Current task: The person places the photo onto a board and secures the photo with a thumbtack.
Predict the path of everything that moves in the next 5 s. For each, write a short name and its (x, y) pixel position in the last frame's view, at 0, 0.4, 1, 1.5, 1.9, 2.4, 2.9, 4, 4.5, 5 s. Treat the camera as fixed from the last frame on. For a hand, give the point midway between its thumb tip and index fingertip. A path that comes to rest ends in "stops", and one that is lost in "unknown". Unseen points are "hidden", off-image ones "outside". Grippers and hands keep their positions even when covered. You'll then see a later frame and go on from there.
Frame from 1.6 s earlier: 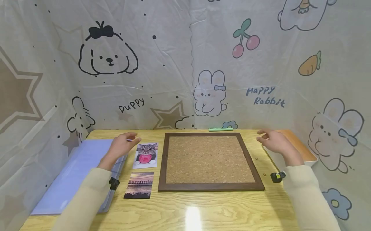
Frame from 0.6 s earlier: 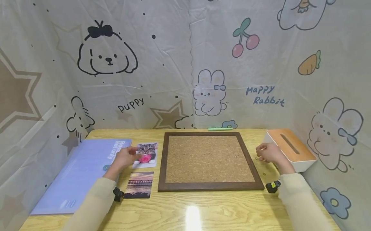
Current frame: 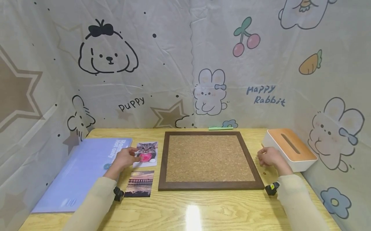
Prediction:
cat photo: (146, 154) (147, 154) (148, 154) (148, 155) (148, 156) (147, 155) (147, 150) (163, 150) (175, 151) (181, 155)
small thumbtack: (259, 158) (257, 157) (256, 159) (255, 158) (253, 155) (253, 153) (250, 150) (235, 146) (225, 145) (217, 146)
left hand: (141, 153) (142, 154) (142, 156) (144, 156) (143, 156) (140, 154) (141, 149) (156, 148) (167, 149) (174, 153)
right hand: (256, 155) (256, 158) (254, 159) (254, 158) (252, 155) (251, 155) (248, 150) (233, 144) (224, 143) (216, 144)

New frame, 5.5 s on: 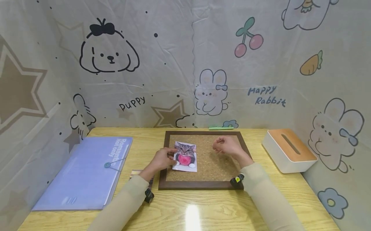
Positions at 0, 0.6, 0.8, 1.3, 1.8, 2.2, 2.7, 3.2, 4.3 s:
small thumbtack: (213, 147) (205, 148) (201, 147) (193, 147) (188, 147) stops
right hand: (213, 144) (204, 146) (201, 146) (193, 147) (188, 147) stops

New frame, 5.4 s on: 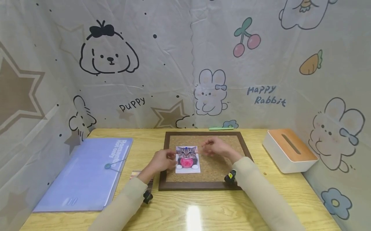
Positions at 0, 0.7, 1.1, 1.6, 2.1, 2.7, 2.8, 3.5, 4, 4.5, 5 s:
sunset bridge photo: (148, 184) (148, 184) (148, 184) (148, 184) (148, 184) (141, 182) (141, 181) (142, 182) (142, 183) (142, 181) (144, 177)
left hand: (177, 156) (159, 155) (151, 159) (144, 164) (139, 168) (138, 173) (139, 173) (140, 176) (138, 180) (137, 177) (139, 172)
right hand: (203, 146) (216, 149) (224, 151) (236, 153) (245, 156) (252, 161) (253, 161) (258, 166) (262, 168) (263, 172) (262, 172)

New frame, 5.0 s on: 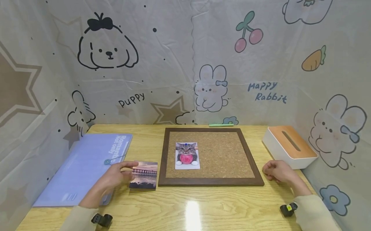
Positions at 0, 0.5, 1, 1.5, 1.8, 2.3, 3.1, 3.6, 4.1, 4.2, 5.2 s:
sunset bridge photo: (144, 175) (151, 167) (166, 158) (187, 153) (198, 153) (211, 151) (218, 154) (221, 155) stops
small thumbtack: (264, 169) (260, 162) (253, 153) (245, 147) (241, 144) (234, 144) (229, 144) (226, 146) (221, 146) stops
left hand: (138, 168) (144, 160) (158, 153) (179, 149) (190, 149) (203, 148) (210, 151) stops
right hand: (262, 169) (258, 161) (250, 153) (243, 146) (240, 143) (233, 142) (228, 143) (225, 144) (220, 146) stops

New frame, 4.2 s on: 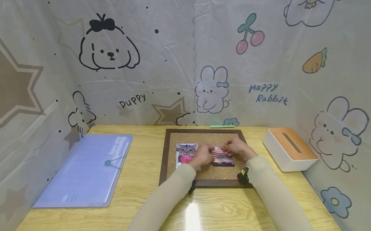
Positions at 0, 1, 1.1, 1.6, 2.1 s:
left hand: (213, 152) (212, 153) (212, 152) (210, 150) (203, 145)

